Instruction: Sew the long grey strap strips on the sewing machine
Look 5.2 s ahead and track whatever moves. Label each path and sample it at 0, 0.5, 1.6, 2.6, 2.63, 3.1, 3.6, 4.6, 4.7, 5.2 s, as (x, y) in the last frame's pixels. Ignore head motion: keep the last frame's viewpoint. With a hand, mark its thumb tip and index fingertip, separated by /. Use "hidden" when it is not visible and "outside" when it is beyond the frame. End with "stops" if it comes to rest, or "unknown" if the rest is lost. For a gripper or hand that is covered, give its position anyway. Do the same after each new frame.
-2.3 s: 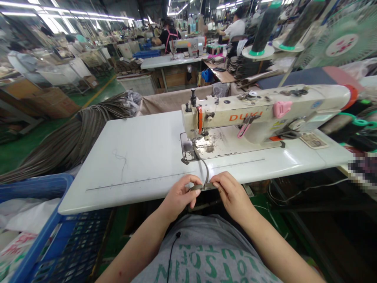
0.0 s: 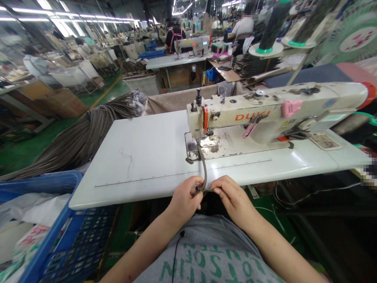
grey strap strip: (208, 190) (211, 190) (211, 191) (208, 196) (208, 196) (208, 200) (210, 197) (208, 207) (209, 208) (200, 215)
left hand: (200, 193)/(204, 186) (210, 195)/(202, 195) (197, 191)/(203, 187) (195, 190)/(201, 182) (196, 190)/(201, 181) (196, 192)/(201, 179) (207, 202)/(205, 200) (207, 202)/(210, 198) (208, 199)/(213, 198) (209, 201)/(208, 201)
right hand: (217, 187)/(212, 192) (212, 190)/(208, 192) (211, 191)/(209, 195) (211, 200)/(208, 201) (211, 201)/(209, 201) (211, 196)/(213, 205) (218, 195)/(216, 200) (216, 212)/(206, 210) (215, 214)/(207, 213) (211, 218)/(204, 219)

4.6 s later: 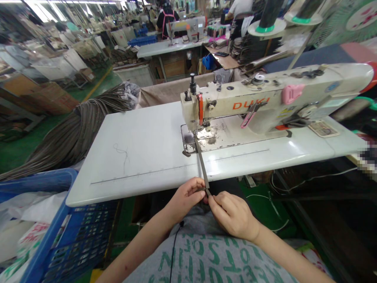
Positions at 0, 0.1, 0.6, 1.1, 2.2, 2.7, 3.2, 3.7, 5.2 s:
grey strap strip: (206, 199) (207, 200) (198, 207) (200, 206) (201, 197) stops
pink thread snips: (249, 116) (249, 116) (249, 116) (249, 116) (245, 118) (211, 190) (208, 193) stops
left hand: (205, 194)/(207, 190) (206, 191)/(211, 190) (207, 193)/(206, 193) (208, 196)/(201, 193) (205, 198)/(199, 196) (202, 199)/(196, 196) (201, 198)/(196, 197) (198, 196)/(196, 195) (202, 198)/(200, 193)
right hand: (214, 203)/(204, 202) (213, 205)/(205, 205) (209, 209)/(202, 211) (222, 179)/(219, 180) (242, 112)/(240, 121) (209, 190)/(218, 199) (206, 189)/(213, 203) stops

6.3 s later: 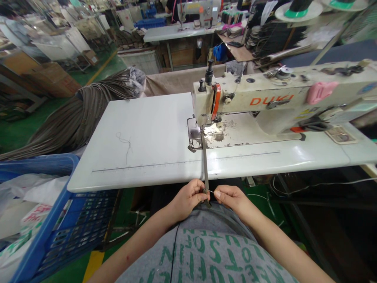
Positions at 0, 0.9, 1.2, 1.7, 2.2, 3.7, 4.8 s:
grey strap strip: (206, 165) (216, 158) (217, 156) (214, 147) (215, 145) (223, 162) (213, 158)
grey strap strip: (204, 193) (219, 194) (219, 189) (214, 186) (217, 186) (212, 192) (208, 191)
pink thread snips: (215, 193) (226, 189) (228, 183) (226, 172) (231, 169) (249, 140) (249, 140)
left hand: (207, 197)/(205, 191) (224, 190)/(216, 169) (225, 185)/(215, 165) (228, 176)/(229, 165) (236, 171)/(233, 162) (212, 174)/(211, 171) (216, 164)/(216, 164)
right hand: (213, 191)/(223, 203) (228, 189)/(228, 198) (232, 185)/(232, 194) (238, 170)/(235, 185) (242, 168)/(241, 182) (219, 201)/(216, 199) (218, 194)/(216, 197)

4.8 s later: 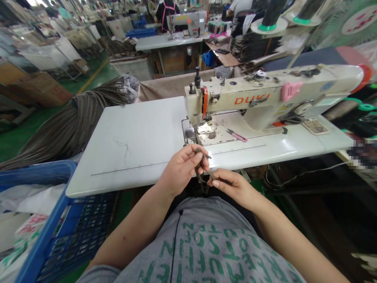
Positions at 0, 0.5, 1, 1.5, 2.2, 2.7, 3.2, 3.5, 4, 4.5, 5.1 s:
grey strap strip: (197, 139) (197, 139) (197, 139) (197, 139) (197, 139) (197, 139) (197, 139) (197, 139) (197, 139) (197, 139) (208, 153)
grey strap strip: (202, 179) (231, 163) (222, 181) (225, 165) (222, 177) (255, 222) (288, 168) (278, 167) (255, 159) (270, 197) (230, 187)
left hand: (206, 153)/(207, 155) (233, 149)/(234, 146) (233, 146)/(239, 148) (241, 148)/(244, 148) (248, 158)/(240, 161) (220, 165)/(221, 160) (213, 171)/(225, 168) (225, 200)/(236, 181) (202, 152)/(207, 152) (198, 142)/(199, 138) (193, 146)/(201, 141)
right hand: (211, 183)/(210, 186) (221, 175)/(220, 173) (227, 178)/(228, 179) (240, 178)/(236, 165) (233, 171)/(229, 175) (293, 182)/(280, 184) outside (323, 131)/(339, 127) (261, 147)/(252, 142) (259, 180)/(249, 184) (225, 181)/(219, 169)

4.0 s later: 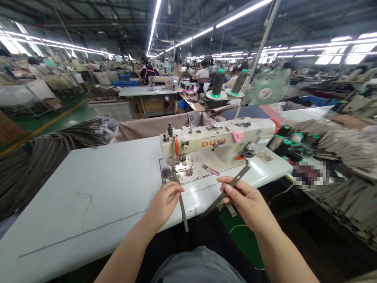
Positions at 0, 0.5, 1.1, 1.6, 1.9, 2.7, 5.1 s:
grey strap strip: (182, 206) (182, 206) (181, 201) (178, 194) (175, 185) (161, 146) hidden
grey strap strip: (221, 197) (235, 239) (206, 232) (200, 220) (202, 219) (195, 215) (181, 190)
left hand: (177, 193)/(183, 192) (174, 181)/(175, 175) (169, 185)/(177, 179) (168, 187)/(177, 178) stops
right hand: (223, 185)/(217, 179) (222, 222)/(218, 227) (201, 226)/(195, 211) (196, 215)/(202, 225) (195, 209)/(197, 218) (191, 203)/(189, 196) (180, 190)/(177, 182)

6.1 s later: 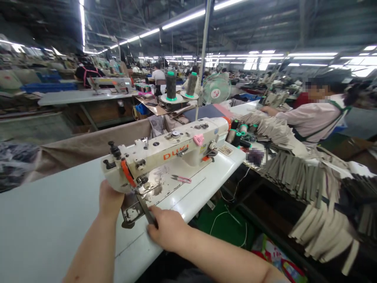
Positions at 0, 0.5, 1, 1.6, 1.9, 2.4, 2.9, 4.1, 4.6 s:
grey strap strip: (148, 214) (150, 227) (158, 233) (163, 244) (162, 244) (161, 242) (158, 239) stops
left hand: (126, 181)/(126, 182) (141, 212)/(142, 200) (143, 212)/(146, 202) (144, 211)/(147, 205) (142, 210)/(146, 199) (143, 212)/(147, 202) (143, 215)/(149, 203) (144, 210)/(146, 201) (144, 210)/(147, 202)
right hand: (150, 227)/(149, 211) (144, 247)/(148, 241) (158, 242)/(159, 255) (162, 264)/outside (161, 266)/outside (163, 272)/outside (162, 260)/(160, 269) (162, 255)/(165, 278) (163, 258)/(163, 281)

